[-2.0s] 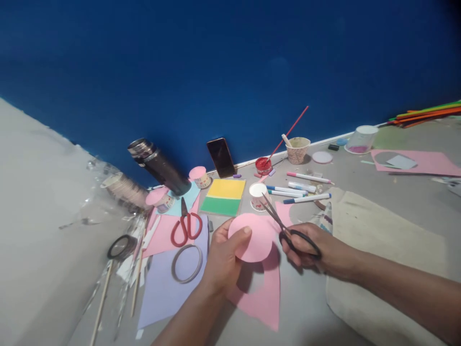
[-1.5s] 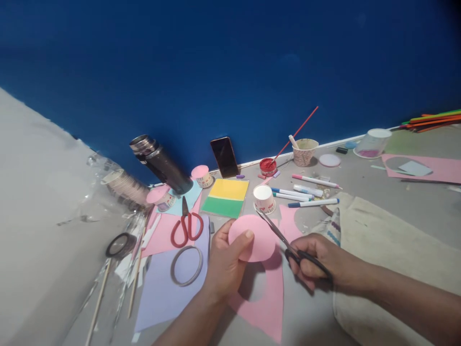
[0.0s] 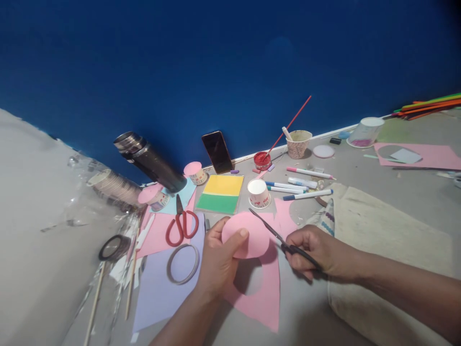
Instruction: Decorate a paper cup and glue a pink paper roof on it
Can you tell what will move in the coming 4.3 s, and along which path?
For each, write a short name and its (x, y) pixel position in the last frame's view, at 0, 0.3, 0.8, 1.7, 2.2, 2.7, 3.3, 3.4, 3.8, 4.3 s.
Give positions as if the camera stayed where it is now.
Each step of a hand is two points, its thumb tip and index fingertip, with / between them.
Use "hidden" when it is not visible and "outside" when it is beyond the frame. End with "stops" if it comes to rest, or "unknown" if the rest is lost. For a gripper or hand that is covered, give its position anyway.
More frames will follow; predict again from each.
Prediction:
pink paper circle: (246, 235) (246, 236) (247, 235) (247, 235) (247, 236) (269, 252) (274, 237) (279, 248) (272, 249) (255, 257)
black-handled scissors: (284, 243) (284, 244) (285, 243) (285, 243) (284, 242) (298, 217) (303, 208) (299, 208) (292, 224) (287, 234)
left hand: (250, 227)/(243, 226) (249, 227)/(243, 227) (251, 227)/(245, 226) (251, 227)/(245, 226) (251, 228)/(244, 225) (276, 247)/(269, 242) (276, 250)/(273, 243) (275, 261)/(274, 254) (263, 242)/(255, 246) (252, 238)/(239, 244)
right hand: (283, 268)/(299, 269) (283, 267)/(297, 271) (282, 269)/(299, 270) (283, 268)/(300, 271) (282, 266)/(301, 269) (287, 252)/(285, 235) (286, 233)/(291, 222) (286, 236)/(288, 224) (279, 258)/(283, 245) (291, 250)/(290, 261)

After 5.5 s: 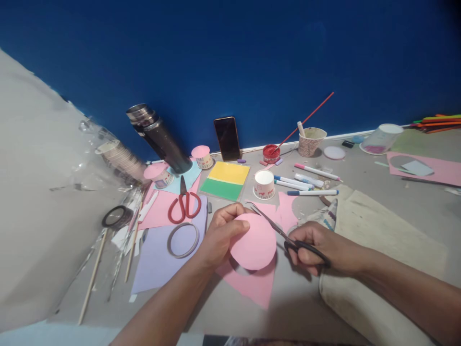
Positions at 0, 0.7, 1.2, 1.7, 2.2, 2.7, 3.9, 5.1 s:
pink paper circle: (253, 241) (250, 244) (258, 236) (289, 276) (278, 237) (255, 212) (278, 227) (282, 232)
black-handled scissors: (288, 240) (288, 242) (288, 234) (282, 242) (283, 231) (284, 223) hidden (285, 225)
left hand: (253, 225)/(239, 228) (251, 228)/(238, 230) (256, 220)/(242, 226) (279, 254)/(271, 256) (269, 223)/(258, 226) (249, 211)/(241, 214) (285, 250)/(272, 213) (280, 237)/(275, 236)
right hand: (295, 259)/(299, 267) (294, 269)/(301, 270) (288, 254)/(297, 260) (285, 269)/(293, 269) (280, 242)/(289, 245) (291, 230)/(290, 226) (285, 233)/(284, 241) (284, 237)/(284, 235)

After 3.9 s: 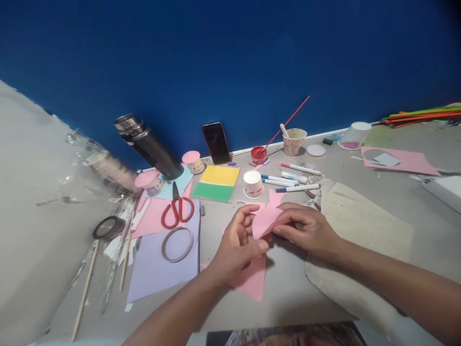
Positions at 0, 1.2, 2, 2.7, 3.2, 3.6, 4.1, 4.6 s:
pink paper circle: (265, 222) (270, 227) (271, 229) (271, 240) (269, 234) stops
left hand: (269, 241)/(260, 210) (268, 232)/(264, 232) (266, 232)/(264, 240) (268, 237)/(262, 248) (264, 233)/(260, 246) (264, 233)/(258, 247) (277, 251)/(266, 236) (273, 251)/(263, 234)
right hand: (272, 227)/(272, 234) (272, 231)/(272, 230) (272, 232)/(272, 230) (272, 235)/(287, 241) (267, 243)/(272, 247) (272, 244)/(275, 238) (278, 246)/(278, 238) (277, 242)/(273, 231)

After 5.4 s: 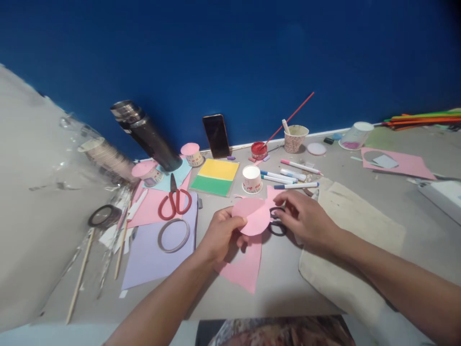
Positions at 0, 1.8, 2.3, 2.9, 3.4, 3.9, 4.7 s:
pink paper circle: (251, 216) (208, 180) (233, 185) (236, 186) stops
black-handled scissors: (274, 220) (254, 214) (258, 209) (259, 211) (258, 212) (258, 215) (259, 217)
left hand: (250, 221)/(249, 223) (206, 182)/(208, 184) (229, 187)/(228, 190) (229, 188)/(230, 192) (229, 191)/(230, 193) stops
right hand: (276, 214)/(274, 210) (261, 239)/(267, 242) (261, 233)/(272, 238) (261, 233)/(274, 238) (263, 234)/(275, 239) (264, 235)/(277, 240) (265, 238)/(274, 242)

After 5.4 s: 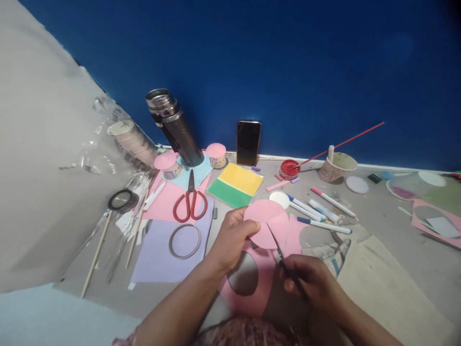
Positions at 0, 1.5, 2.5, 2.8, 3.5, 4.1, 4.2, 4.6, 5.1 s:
pink paper circle: (267, 224) (243, 229) (282, 259) (285, 266) (287, 268) (292, 276) (293, 276) (294, 270) (298, 276)
black-handled scissors: (282, 259) (275, 249) hidden hidden (299, 254) stops
left hand: (264, 226)/(265, 225) (253, 239)/(246, 239) (281, 246)/(272, 249) (286, 256)/(276, 258) (286, 254)/(276, 259) (295, 263)/(289, 264) (298, 263)/(291, 266) (293, 256)/(285, 261) (297, 262)/(290, 265)
right hand: (281, 282)/(294, 287) (286, 258)/(282, 252) (294, 257)/(297, 259) (296, 258)/(297, 242) (308, 244)/(302, 253) (297, 262)/(299, 268) (297, 262)/(300, 268) (313, 243)/(303, 250) (301, 259)/(299, 265)

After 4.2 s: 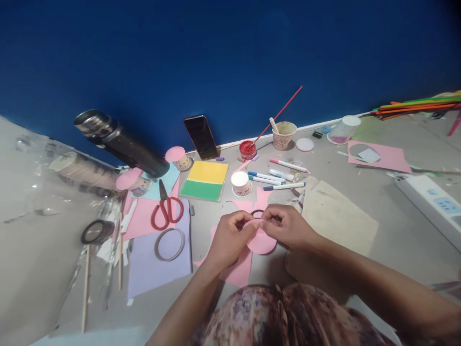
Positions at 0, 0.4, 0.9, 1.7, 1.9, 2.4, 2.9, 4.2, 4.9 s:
pink paper circle: (259, 236) (257, 232) (262, 234) (254, 224) (256, 227) (258, 232) (258, 235) hidden (255, 233)
left hand: (260, 225)/(257, 229) (254, 221)/(250, 227) (259, 224)/(255, 229) (254, 215)/(250, 215) (256, 217)/(252, 218) (261, 224)/(258, 223) (256, 220)/(249, 223) unknown
right hand: (260, 225)/(265, 229) (266, 205)/(263, 214) (262, 221)/(263, 227) (269, 207)/(269, 215) (265, 220)/(259, 223) (259, 224)/(254, 220) (260, 220)/(251, 222) (281, 122)/(279, 129) (288, 178)/(287, 179)

